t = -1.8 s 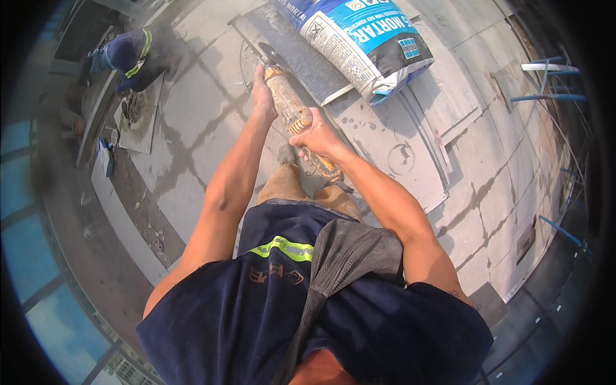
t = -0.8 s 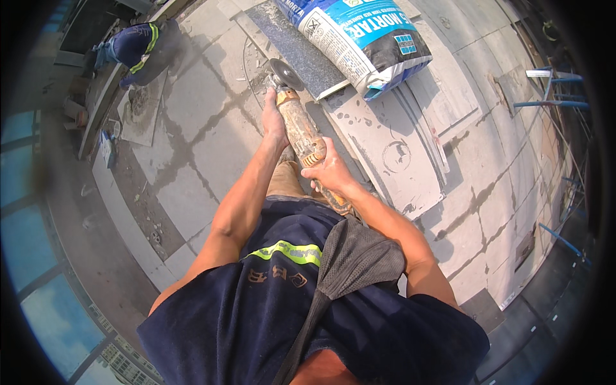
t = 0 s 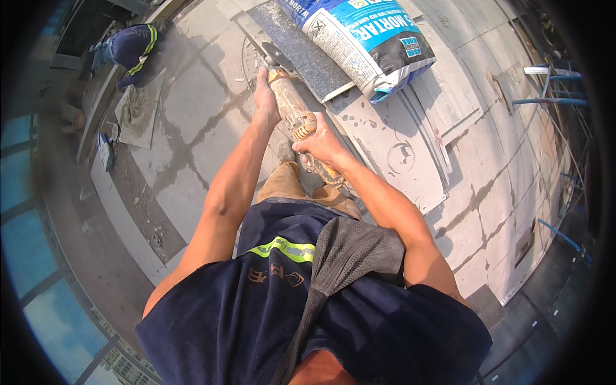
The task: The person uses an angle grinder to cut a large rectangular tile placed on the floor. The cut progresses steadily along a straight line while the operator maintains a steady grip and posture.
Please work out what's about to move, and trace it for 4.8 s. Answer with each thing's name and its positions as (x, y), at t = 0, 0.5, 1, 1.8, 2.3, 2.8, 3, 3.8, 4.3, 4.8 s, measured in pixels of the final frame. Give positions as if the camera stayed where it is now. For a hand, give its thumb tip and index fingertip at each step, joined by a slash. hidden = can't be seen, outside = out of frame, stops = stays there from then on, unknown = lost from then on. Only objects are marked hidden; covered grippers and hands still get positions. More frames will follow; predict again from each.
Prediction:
dusty orange angle grinder: (292, 110) (305, 132) (305, 133) (299, 118) (304, 129) (305, 128) (300, 121) (303, 127) (296, 113) (306, 132)
left hand: (260, 67)/(284, 71) (270, 87)/(296, 93) (271, 88)/(297, 94) (266, 74)/(289, 77) (272, 84)/(293, 88) (271, 85)/(294, 89) (267, 79)/(289, 83) (267, 83)/(293, 86) (259, 72)/(288, 75) (268, 89)/(298, 93)
right hand: (293, 146)/(304, 118) (305, 171)/(319, 140) (306, 172)/(320, 140) (298, 154)/(310, 127) (305, 167)/(317, 138) (306, 168)/(318, 138) (301, 159)/(314, 131) (304, 165)/(316, 137) (295, 150)/(308, 122) (307, 172)/(321, 141)

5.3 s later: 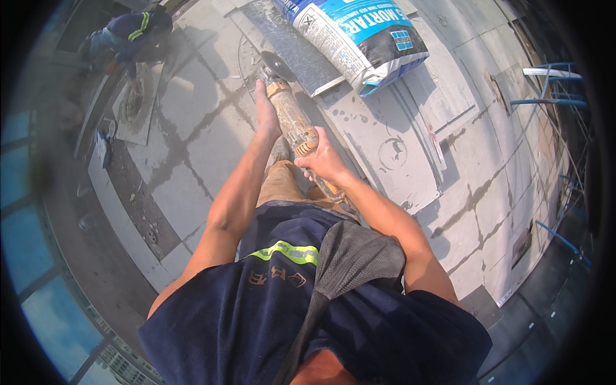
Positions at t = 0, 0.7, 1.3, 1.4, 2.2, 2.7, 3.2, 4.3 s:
dusty orange angle grinder: (294, 123) (294, 126) (300, 130) (300, 130) (294, 120) (301, 133) (297, 124) (301, 136)
left hand: (256, 81)/(287, 85) (255, 85)/(287, 89) (274, 95)/(292, 100) (273, 95)/(293, 100) (268, 86)/(288, 90) (272, 99)/(293, 104) (270, 90)/(290, 97) (272, 101)/(293, 104)
right hand: (296, 161)/(309, 131) (296, 164)/(310, 133) (299, 168)/(312, 135) (300, 168)/(314, 135) (293, 154)/(306, 124) (299, 172)/(315, 140) (294, 162)/(309, 131) (300, 175)/(315, 143)

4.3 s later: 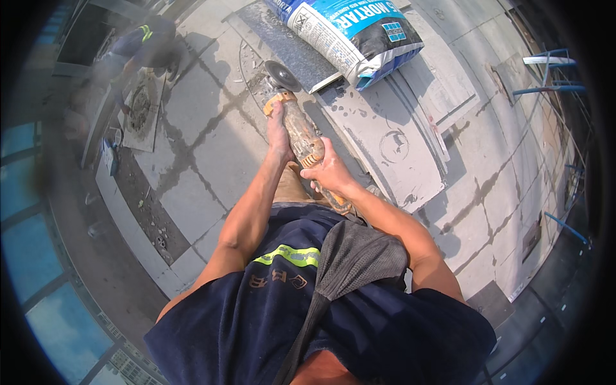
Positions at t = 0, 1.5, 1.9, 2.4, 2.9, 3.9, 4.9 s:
dusty orange angle grinder: (302, 134) (303, 137) (297, 126) (304, 131) (306, 139) (306, 138) (295, 119)
left hand: (272, 101)/(293, 104) (278, 105)/(296, 108) (271, 94)/(292, 98) (280, 99)/(293, 101) (283, 106)/(297, 109) (280, 106)/(297, 109) (272, 86)/(289, 90)
right hand: (303, 173)/(317, 141) (304, 177)/(319, 144) (298, 164)/(311, 131) (304, 171)/(315, 136) (308, 179)/(319, 143) (310, 179)/(319, 144) (296, 154)/(306, 122)

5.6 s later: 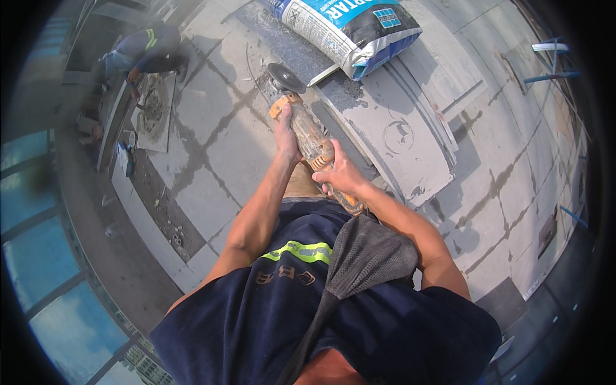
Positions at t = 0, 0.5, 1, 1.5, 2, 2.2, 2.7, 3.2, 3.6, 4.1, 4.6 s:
dusty orange angle grinder: (310, 136) (302, 122) (304, 124) (308, 134) (302, 120) (303, 121) (312, 137) (305, 124) (305, 123) (313, 138) (305, 124)
left hand: (282, 105)/(299, 107) (275, 92)/(292, 96) (275, 94)/(294, 97) (281, 104)/(300, 107) (277, 90)/(292, 92) (279, 91)/(294, 93) (285, 107)/(301, 108) (281, 94)/(295, 96) (281, 93)/(297, 95) (287, 107)/(303, 109) (280, 93)/(296, 96)
right hand: (313, 176)/(322, 142) (305, 160)/(313, 128) (307, 163)/(317, 129) (312, 174)/(321, 140) (304, 156)/(314, 123) (306, 159)/(314, 126) (315, 177)/(324, 143) (307, 161)/(315, 129) (308, 161)/(316, 127) (316, 177)/(325, 142) (307, 162)/(316, 129)

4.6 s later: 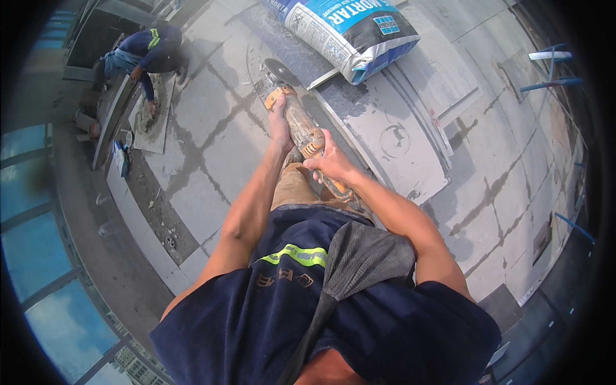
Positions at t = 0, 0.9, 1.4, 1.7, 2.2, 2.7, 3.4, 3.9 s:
dusty orange angle grinder: (303, 127) (312, 142) (304, 130) (300, 123) (311, 141) (312, 145) (302, 127) (304, 129)
left hand: (279, 96)/(295, 99) (287, 111)/(304, 115) (280, 98)/(296, 101) (279, 93)/(295, 96) (287, 111)/(303, 114) (287, 114)/(304, 117) (281, 95)/(298, 100) (282, 98)/(300, 103)
right hand: (304, 163)/(313, 132) (314, 182)/(323, 149) (305, 166)/(314, 135) (303, 159)/(314, 128) (313, 181)/(322, 147) (313, 184)/(324, 151) (303, 163)/(315, 132) (304, 166)/(316, 135)

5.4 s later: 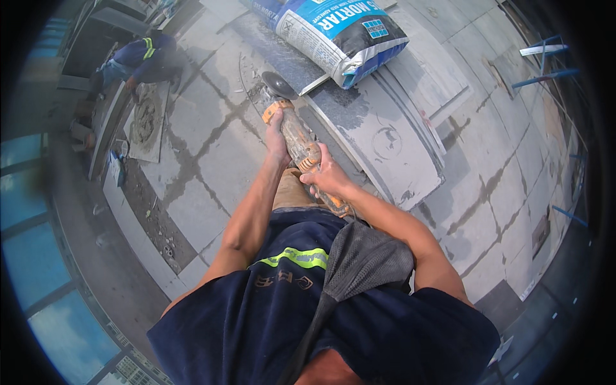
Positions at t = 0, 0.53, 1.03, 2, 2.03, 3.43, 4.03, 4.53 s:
dusty orange angle grinder: (299, 140) (296, 134) (301, 144) (303, 151) (303, 152) (303, 146) (304, 143) (308, 149)
right hand: (301, 177)/(312, 145) (298, 170)/(310, 138) (303, 182)/(313, 149) (304, 189)/(314, 157) (304, 189)/(314, 156) (306, 183)/(316, 150) (307, 181)/(319, 147) (312, 187)/(320, 153)

